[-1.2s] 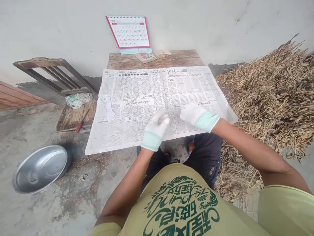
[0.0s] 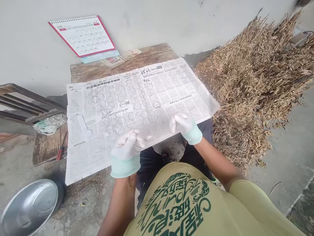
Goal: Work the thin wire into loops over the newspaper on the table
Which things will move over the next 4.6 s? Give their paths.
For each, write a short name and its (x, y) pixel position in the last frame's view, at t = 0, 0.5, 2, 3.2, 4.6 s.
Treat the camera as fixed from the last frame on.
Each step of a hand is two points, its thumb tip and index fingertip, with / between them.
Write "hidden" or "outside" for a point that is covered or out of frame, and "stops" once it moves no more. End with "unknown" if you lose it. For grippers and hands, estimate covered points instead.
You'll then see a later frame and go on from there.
thin metal wire: (159, 130) (158, 138) (169, 146) (167, 148) (169, 137)
left hand: (137, 132)/(141, 131) (140, 130)/(142, 134) (169, 143)/(171, 143) (160, 132)/(159, 128) (166, 133)/(167, 133)
right hand: (173, 116)/(173, 125) (174, 129)/(179, 140) (174, 143)/(183, 150) (177, 134)/(184, 141) (171, 132)/(171, 137)

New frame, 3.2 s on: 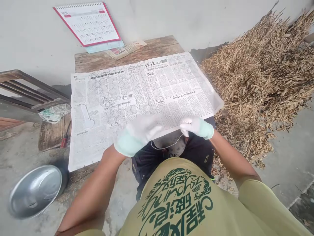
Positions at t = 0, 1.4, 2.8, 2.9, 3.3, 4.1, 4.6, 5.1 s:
thin metal wire: (168, 146) (170, 134) (169, 131) (170, 131) (169, 130) (169, 137) (166, 139) (168, 133)
left hand: (161, 129)/(160, 125) (167, 130)/(168, 130) (164, 125)/(163, 129) (166, 125)/(166, 130) (168, 126)/(168, 131) (168, 129)/(164, 141) (166, 131)/(167, 136) (163, 132)/(161, 143)
right hand: (178, 132)/(185, 139) (172, 130)/(172, 134) (175, 123)/(174, 128) (173, 124)/(172, 129) (168, 129)/(173, 133) (164, 141)/(173, 139) (164, 139)/(168, 142) (173, 128)/(169, 130)

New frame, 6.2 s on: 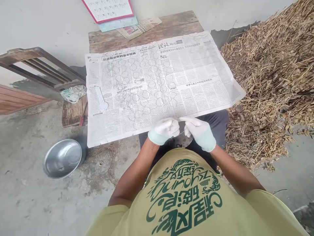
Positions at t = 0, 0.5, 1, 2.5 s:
left hand: (173, 119)/(171, 129) (175, 125)/(177, 128) (175, 124)/(170, 135) (179, 126)/(182, 130)
right hand: (186, 123)/(178, 120) (188, 126)/(181, 123) (188, 129)/(181, 125) (194, 125)/(189, 119)

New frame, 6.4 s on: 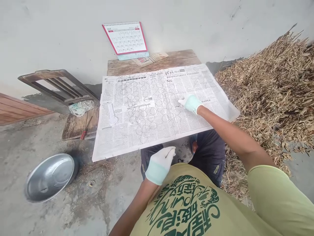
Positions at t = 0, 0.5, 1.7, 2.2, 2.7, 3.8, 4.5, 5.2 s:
thin metal wire: hidden (170, 111) (173, 113) (172, 111) (171, 111) (174, 114) (178, 125) (187, 140)
left hand: (171, 149)/(174, 148) (166, 107)/(168, 111) (164, 113)/(165, 115) (165, 113)/(165, 117) (159, 110)/(159, 120) (166, 111)/(167, 115) (171, 118)/(172, 121) (179, 130)/(179, 131)

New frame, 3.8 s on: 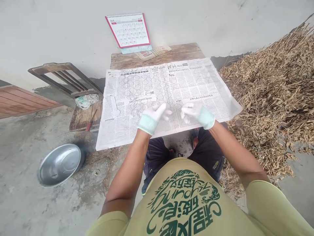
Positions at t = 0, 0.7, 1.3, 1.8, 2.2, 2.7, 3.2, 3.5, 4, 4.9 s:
thin metal wire: (174, 108) (177, 119) (186, 133) (184, 130) (184, 134) (180, 126) (179, 125) (178, 124) (177, 126) (177, 129)
left hand: (166, 104)/(167, 108) (170, 111)/(172, 114) (178, 123)/(179, 125) (173, 124)/(172, 126) (171, 127)/(169, 129) (172, 123)/(170, 127) (173, 126)/(174, 130) (176, 125)/(174, 131) (174, 126)/(176, 130) (177, 130)/(175, 132)
right hand: (180, 110)/(183, 115) (183, 118)/(181, 121) (184, 117)/(177, 119) (185, 126)/(186, 127) (193, 121)/(192, 118) (187, 119)/(183, 123) (185, 113)/(182, 120) (187, 111)/(180, 119) (178, 128)/(179, 133) (180, 132)/(181, 138)

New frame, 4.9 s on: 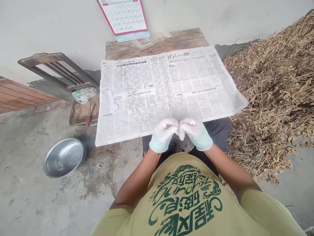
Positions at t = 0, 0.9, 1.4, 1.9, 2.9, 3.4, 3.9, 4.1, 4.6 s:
thin metal wire: (179, 126) (178, 124) (175, 123) (177, 123) (172, 123) (170, 124) (172, 118) (172, 120) (173, 122)
left hand: (178, 126)/(176, 128) (178, 126)/(176, 126) (174, 124)/(173, 124) (172, 127)/(174, 126) (165, 118)/(163, 120) (163, 120)/(163, 122) (161, 118)/(161, 119) (162, 118)/(160, 120) (165, 119)/(163, 120)
right hand: (181, 128)/(183, 135) (179, 125)/(181, 134) (175, 124)/(178, 130) (186, 116)/(181, 112) (190, 122)/(179, 123) (189, 124)/(177, 125) (188, 116)/(180, 116) (188, 118)/(180, 119) (191, 121)/(182, 127)

